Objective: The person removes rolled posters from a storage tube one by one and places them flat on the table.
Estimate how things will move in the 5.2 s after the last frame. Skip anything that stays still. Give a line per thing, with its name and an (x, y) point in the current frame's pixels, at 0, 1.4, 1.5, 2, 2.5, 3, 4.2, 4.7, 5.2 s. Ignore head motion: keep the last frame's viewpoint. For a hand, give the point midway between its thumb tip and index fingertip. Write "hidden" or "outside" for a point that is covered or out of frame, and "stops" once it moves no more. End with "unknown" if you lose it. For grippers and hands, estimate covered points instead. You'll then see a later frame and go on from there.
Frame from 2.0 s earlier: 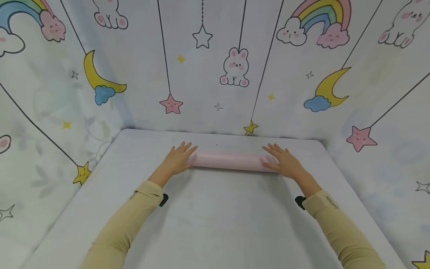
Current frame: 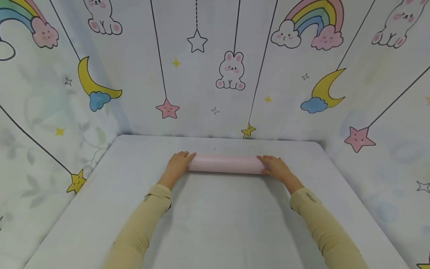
pink storage tube: (226, 164) (227, 170) (227, 170) (229, 174) (229, 179) (231, 182) (232, 186) stops
left hand: (193, 161) (194, 168) (194, 170) (194, 173) (194, 177) (194, 182) (195, 186) stops
right hand: (262, 165) (264, 170) (264, 171) (266, 174) (268, 180) (270, 184) (272, 187) (266, 187) (250, 187)

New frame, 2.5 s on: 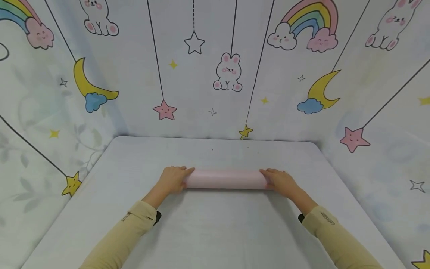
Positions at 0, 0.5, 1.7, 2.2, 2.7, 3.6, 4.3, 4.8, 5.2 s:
pink storage tube: (227, 179) (228, 183) (230, 187) stops
left hand: (192, 178) (192, 183) (193, 188) (193, 188) (193, 188) (193, 187) (191, 187) (181, 180) (172, 181)
right hand: (265, 180) (267, 184) (269, 187) (264, 188) (247, 188) (226, 188) stops

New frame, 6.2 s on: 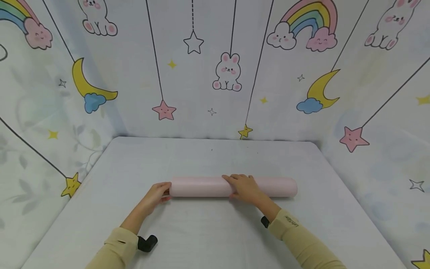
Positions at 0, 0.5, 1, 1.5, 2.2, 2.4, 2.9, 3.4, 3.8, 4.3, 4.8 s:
pink storage tube: (234, 187) (241, 187) (250, 188) (262, 188) (273, 188) (276, 188) (282, 187) (287, 187) stops
rolled white-backed poster: hidden (174, 188) (178, 188) (185, 188) (192, 187) stops
left hand: (172, 185) (173, 185) (172, 185) (170, 186) (168, 186) (167, 186) (166, 185) (165, 185) (164, 184) (172, 175) (203, 178)
right hand: (228, 188) (234, 189) (244, 189) (255, 189) (267, 188) (270, 188) (276, 188) (281, 188) stops

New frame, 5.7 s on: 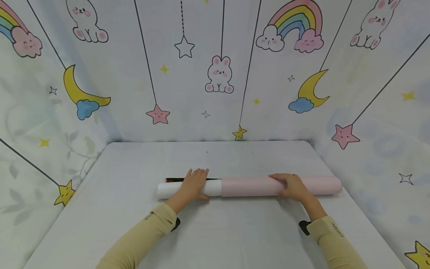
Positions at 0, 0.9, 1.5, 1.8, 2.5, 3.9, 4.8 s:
pink storage tube: (282, 186) (281, 187) (282, 187) (286, 187) (288, 186) (295, 168) (300, 167)
rolled white-backed poster: (190, 188) (190, 189) (190, 189) (185, 191) (182, 191) stops
left hand: (209, 187) (208, 192) (206, 192) (200, 194) (198, 195) stops
right hand: (276, 187) (276, 187) (276, 187) (280, 187) (282, 185) (287, 162) (294, 158)

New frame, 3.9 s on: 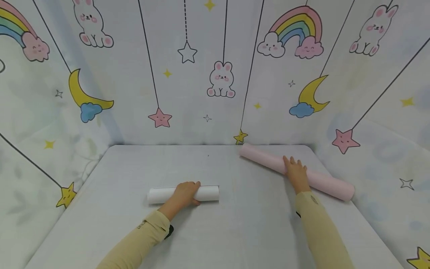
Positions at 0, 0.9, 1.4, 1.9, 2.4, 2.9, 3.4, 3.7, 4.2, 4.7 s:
right hand: (288, 166) (295, 162) (292, 165) (282, 163) (252, 171) (227, 182) (213, 190) (208, 193) stops

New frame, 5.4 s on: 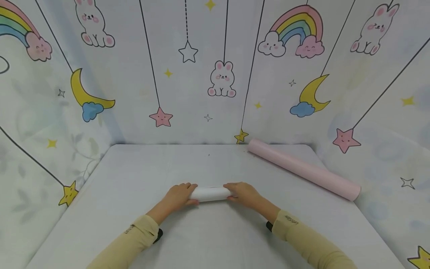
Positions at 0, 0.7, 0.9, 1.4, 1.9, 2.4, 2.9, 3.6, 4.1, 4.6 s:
rolled white-backed poster: (207, 194) (211, 195) (212, 195) (213, 199) (216, 199) (216, 198) (215, 198) (212, 199) stops
left hand: (198, 196) (194, 195) (193, 196) (204, 217) (215, 210) (216, 194) (211, 195) (205, 205) (204, 205) (202, 205)
right hand: (227, 194) (235, 191) (235, 190) (227, 179) (213, 176) (207, 184) (209, 184) (208, 193) (205, 198) (206, 200)

